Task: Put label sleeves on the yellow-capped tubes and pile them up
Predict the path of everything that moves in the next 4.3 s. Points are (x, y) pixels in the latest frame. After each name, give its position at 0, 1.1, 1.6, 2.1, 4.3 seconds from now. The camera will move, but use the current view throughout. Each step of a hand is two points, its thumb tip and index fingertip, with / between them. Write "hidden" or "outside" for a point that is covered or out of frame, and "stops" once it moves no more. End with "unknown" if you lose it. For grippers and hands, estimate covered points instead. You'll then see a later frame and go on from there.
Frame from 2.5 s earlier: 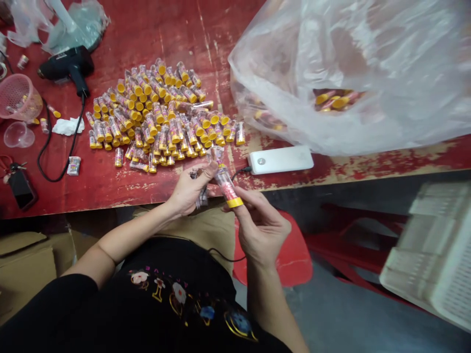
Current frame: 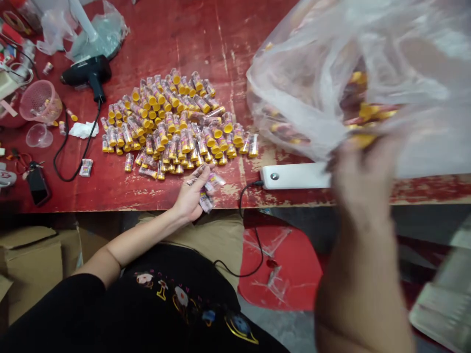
bunch of label sleeves: (206, 188) (212, 208) (216, 206) (214, 203) (204, 185)
yellow-capped tube: (359, 141) (261, 214) (241, 209) (237, 201) hidden
left hand: (216, 167)/(214, 169) (230, 178)/(220, 191) (248, 204)/(238, 193) (246, 203)/(233, 182) (224, 168)/(212, 168)
right hand: (317, 139)/(311, 140) (259, 224)/(285, 215) (243, 223)/(247, 209) (242, 210)/(246, 205) (304, 136)/(301, 144)

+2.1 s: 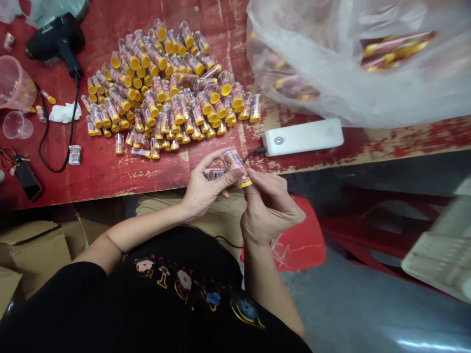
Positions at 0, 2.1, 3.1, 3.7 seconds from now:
bunch of label sleeves: (213, 176) (200, 157) (203, 172) (207, 166)
yellow-capped tube: hidden hidden (241, 176) (239, 164)
left hand: (248, 170)/(233, 150) (222, 133)/(209, 137) (221, 136)/(208, 155) (245, 160)/(229, 147)
right hand: (244, 179)/(249, 173) (316, 82)/(310, 96) (230, 180)/(236, 164) (244, 183)/(249, 161)

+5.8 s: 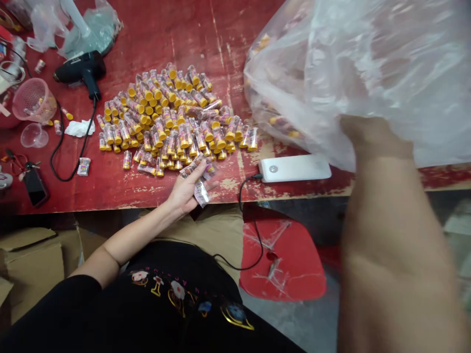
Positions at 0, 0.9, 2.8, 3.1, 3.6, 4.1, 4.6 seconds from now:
bunch of label sleeves: (199, 181) (208, 193) (204, 182) (209, 187) (209, 190) (210, 196) (206, 196)
yellow-capped tube: hidden hidden hidden hidden (273, 184) (238, 192) (233, 191)
left hand: (207, 162)/(208, 161) (218, 168)/(214, 169) (209, 163)/(216, 160) (216, 161)/(220, 159) (216, 160)/(211, 171) (220, 166)/(218, 172) (232, 176)/(224, 174)

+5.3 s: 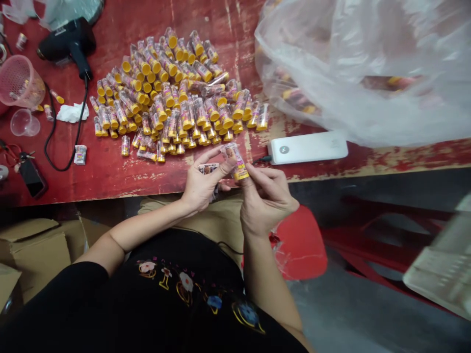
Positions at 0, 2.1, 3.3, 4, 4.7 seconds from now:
bunch of label sleeves: (210, 173) (242, 184) (227, 180) (223, 173) (225, 176)
yellow-capped tube: hidden (334, 193) (277, 190) (272, 194) (268, 194)
left hand: (239, 158)/(226, 146) (252, 144)/(238, 162) (261, 165)/(243, 146) (250, 160)/(241, 149) (259, 171)/(241, 145)
right hand: (242, 174)/(247, 164) (332, 185)/(321, 167) (275, 208)/(304, 203) (271, 217)/(287, 213) (262, 214)/(288, 204)

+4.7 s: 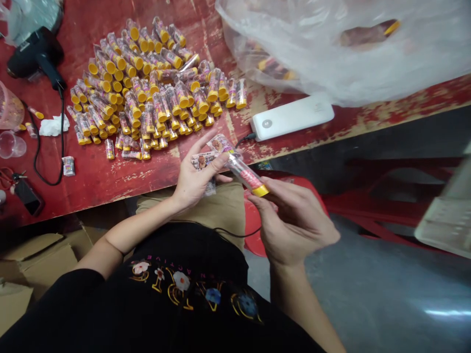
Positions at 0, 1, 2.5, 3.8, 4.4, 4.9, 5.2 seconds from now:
bunch of label sleeves: (205, 165) (209, 169) (183, 176) (245, 155) (264, 179) (269, 174) (292, 168)
yellow-capped tube: (247, 176) (244, 174) (193, 88) hidden hidden hidden hidden
yellow-capped tube: hidden hidden hidden outside (349, 187) (308, 173) (312, 167)
left hand: (234, 154)/(216, 130) (242, 159)/(245, 157) (184, 162)/(186, 151) (276, 132)/(267, 138) (300, 180)/(288, 172) (317, 166)/(286, 166) (340, 160)/(287, 163)
right hand: (246, 196)/(267, 182) (251, 187)/(254, 183) (208, 89)/(206, 84) outside (359, 171)/(337, 174) (294, 181)/(298, 175) (316, 166)/(316, 161)

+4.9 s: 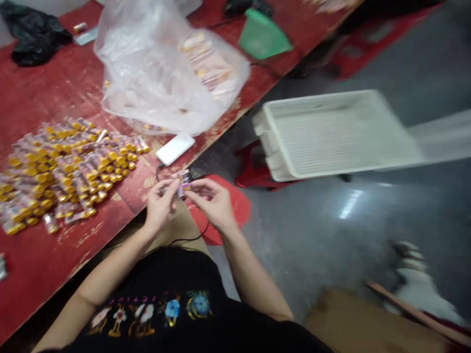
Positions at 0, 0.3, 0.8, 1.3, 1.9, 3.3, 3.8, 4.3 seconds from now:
bunch of label sleeves: (169, 193) (175, 185) (174, 192) (168, 195) (171, 188) (136, 213) (133, 211) (131, 215)
yellow-capped tube: (185, 184) (184, 181) (210, 186) (192, 192) (202, 183) (148, 199) (134, 176) hidden
left hand: (181, 180)/(177, 184) (185, 175)/(175, 183) (175, 165)/(172, 180) (169, 168)/(169, 181) (177, 164)/(173, 173) (153, 204)/(146, 184) (133, 188)/(134, 185) (126, 200)/(123, 192)
right hand: (180, 192)/(185, 186) (182, 180)/(187, 176) (220, 177)/(211, 167) (191, 198)/(195, 187) (205, 184)/(203, 177) (155, 204)/(152, 198) (139, 176)/(140, 171) (139, 124)/(143, 126)

